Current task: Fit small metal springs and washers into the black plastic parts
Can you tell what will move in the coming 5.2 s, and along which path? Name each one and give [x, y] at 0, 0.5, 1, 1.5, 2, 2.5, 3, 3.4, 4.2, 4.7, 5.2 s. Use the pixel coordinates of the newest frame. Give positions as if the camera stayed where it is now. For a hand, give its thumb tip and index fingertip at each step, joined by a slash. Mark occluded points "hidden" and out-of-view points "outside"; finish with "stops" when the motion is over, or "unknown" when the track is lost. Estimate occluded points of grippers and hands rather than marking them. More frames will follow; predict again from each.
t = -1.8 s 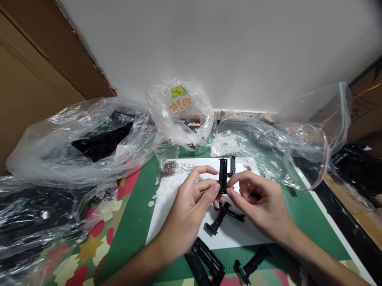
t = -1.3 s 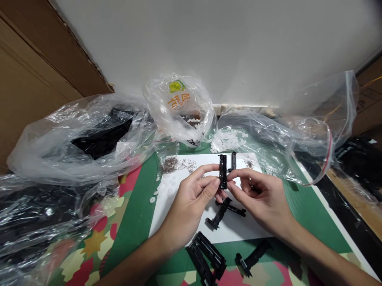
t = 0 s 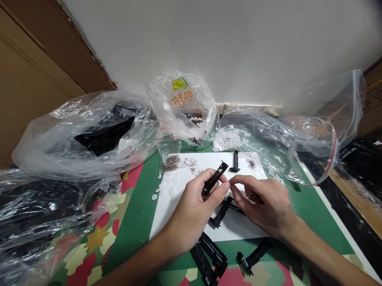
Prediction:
long black plastic part: [215, 179] [213, 183] [213, 182] [217, 176] [210, 172] [233, 174] [238, 181] [236, 181] [234, 179] [233, 172] [230, 171]
thin metal rod tool: hidden hidden hidden hidden hidden hidden [279, 236] hidden hidden hidden [266, 184]
tiny metal pin: hidden hidden [231, 184] [238, 183] [234, 187] [239, 186] [239, 198] hidden hidden hidden hidden
left hand: [231, 179]/[229, 188] [230, 182]/[228, 186] [231, 181]/[226, 188] [214, 175]/[235, 175] [207, 173]/[222, 177] [236, 194]/[243, 167] [242, 209]/[241, 184] [245, 209]/[241, 187] [244, 205]/[242, 197] [235, 191]/[245, 185] [233, 189]/[231, 178]
right hand: [236, 185]/[232, 188] [237, 187]/[235, 191] [234, 186]/[233, 189] [246, 186]/[244, 189] [241, 189]/[237, 196] [246, 189]/[243, 195] [250, 203]/[240, 204] [245, 200]/[236, 206] [239, 197]/[240, 200] [238, 188]/[237, 187] [236, 188]/[236, 184]

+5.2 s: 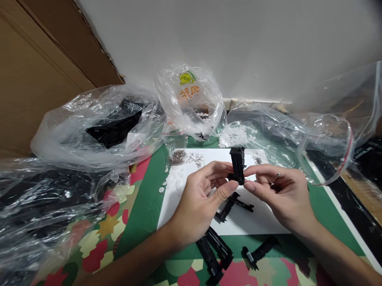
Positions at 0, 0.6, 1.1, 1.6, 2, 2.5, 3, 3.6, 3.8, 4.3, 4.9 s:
long black plastic part: [238, 165] [226, 155] [224, 158] [228, 168] [234, 178] [226, 173] [227, 175] [229, 174] [231, 176] [231, 177] [234, 179]
thin metal rod tool: [275, 180] hidden hidden hidden hidden hidden [270, 204] hidden hidden hidden hidden
tiny metal pin: hidden hidden hidden [247, 176] [242, 180] hidden hidden [245, 179] [241, 188] [242, 193] [242, 191]
left hand: [241, 183]/[238, 173] [230, 168]/[229, 162] [233, 170]/[231, 165] [241, 179]/[240, 175] [241, 187]/[241, 190] [238, 179]/[244, 181] [239, 180]/[241, 185] [238, 179]/[246, 174] [245, 184]/[251, 181] [242, 183]/[248, 187] [244, 185]/[253, 190]
right hand: [244, 182]/[243, 179] [243, 179]/[244, 183] [240, 184]/[238, 188] [250, 173]/[249, 179] [246, 181]/[245, 183] [247, 184]/[239, 181] [250, 187]/[243, 193] [254, 180]/[248, 183] [252, 189]/[243, 196] [253, 190]/[249, 199] [251, 193]/[246, 201]

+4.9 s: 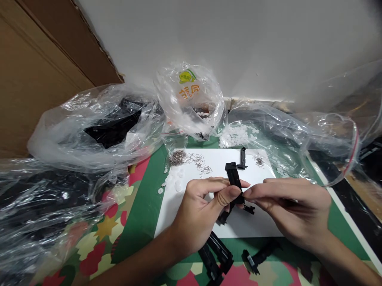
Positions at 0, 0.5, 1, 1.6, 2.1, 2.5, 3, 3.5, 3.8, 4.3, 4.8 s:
long black plastic part: [235, 181] [233, 180] [224, 171] [226, 173] [222, 179] [223, 182] [225, 180] [229, 180] [231, 180] stops
thin metal rod tool: hidden hidden hidden hidden hidden hidden hidden hidden [261, 183] [259, 173] [259, 178]
left hand: [245, 187]/[254, 192] [244, 185]/[252, 188] [231, 174]/[230, 167] [226, 170]/[224, 172] [233, 177]/[232, 181] [232, 177]/[228, 186] [235, 175]/[233, 183] [230, 181]/[238, 179] [229, 181]/[238, 180] [227, 185]/[238, 182] [230, 185]/[236, 186]
right hand: [252, 195]/[247, 205] [246, 193]/[242, 199] [242, 191]/[240, 176] [241, 182]/[237, 178] [240, 185]/[232, 180] [239, 187]/[232, 185] [241, 184]/[235, 181] [256, 166]/[248, 167] [268, 166]/[246, 174] [262, 172]/[253, 181] [252, 178]/[247, 183]

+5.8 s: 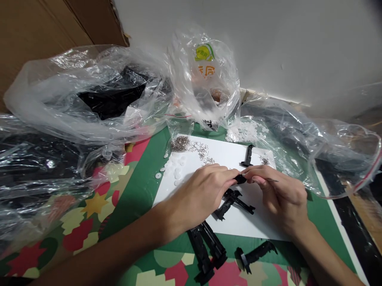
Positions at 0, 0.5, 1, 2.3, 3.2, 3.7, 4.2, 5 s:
long black plastic part: [238, 180] [238, 179] [229, 177] [233, 180] [233, 174] [232, 171] stops
thin metal rod tool: [266, 179] [266, 175] hidden hidden [270, 166] [262, 163] [261, 168] hidden
left hand: [234, 180]/[243, 182] [233, 179]/[242, 181] [231, 178]/[236, 172] [231, 183]/[236, 180] [233, 177]/[236, 178] [232, 173]/[232, 181] [231, 172]/[233, 180] [233, 171]/[235, 170]
right hand: [256, 176]/[249, 185] [257, 174]/[249, 182] [265, 169]/[262, 177] [250, 181]/[249, 190] [264, 169]/[258, 179] [271, 166]/[260, 172] [260, 171]/[250, 174] [274, 158]/[265, 167]

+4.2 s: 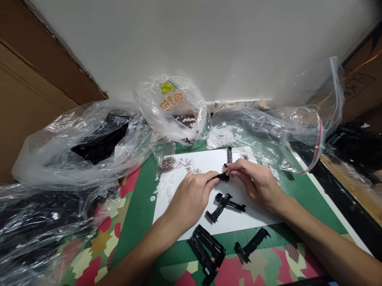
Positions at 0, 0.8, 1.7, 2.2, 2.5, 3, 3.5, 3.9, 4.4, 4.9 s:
long black plastic part: [218, 178] [217, 176] [186, 164] [187, 175] [195, 164] [192, 163] [199, 170] [199, 172] [207, 181] [204, 180]
left hand: [216, 178]/[221, 184] [217, 177]/[222, 175] [194, 164]/[191, 163] [199, 170]/[188, 180] [202, 164]/[195, 165] [195, 161]/[194, 157] [206, 169]/[212, 174] [209, 169]/[209, 167] [220, 179]/[215, 191] [218, 179]/[217, 185]
right hand: [235, 171]/[228, 176] [241, 157]/[238, 166] [239, 156]/[238, 166] [227, 184]/[214, 170] [224, 183]/[213, 171] [219, 178]/[215, 179] [221, 178]/[217, 180] [223, 180]/[219, 183] [221, 173]/[223, 179] [221, 178]/[215, 180]

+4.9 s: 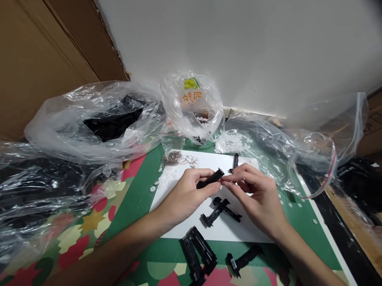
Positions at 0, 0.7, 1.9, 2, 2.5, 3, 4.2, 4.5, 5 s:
long black plastic part: [210, 180] [222, 183] [226, 187] [225, 186] [219, 181] [218, 180] [224, 185] stops
thin metal rod tool: hidden hidden hidden hidden hidden [250, 177] [241, 175] [239, 177] [235, 177]
small white plastic washer: [220, 181] [227, 173] [227, 177] [226, 177] hidden hidden hidden hidden hidden
left hand: [225, 183]/[222, 189] [228, 182]/[223, 187] [235, 189]/[231, 194] [233, 187]/[231, 192] [225, 180]/[228, 193] [221, 185]/[217, 179] [216, 193]/[221, 190] [219, 191]/[221, 189] [219, 188]/[217, 190]
right hand: [228, 183]/[221, 184] [237, 177]/[235, 180] [235, 183]/[234, 186] [235, 185]/[233, 187] [246, 180]/[238, 163] [257, 172]/[246, 181] [240, 175]/[236, 188] [239, 177]/[234, 190] [237, 179]/[231, 189]

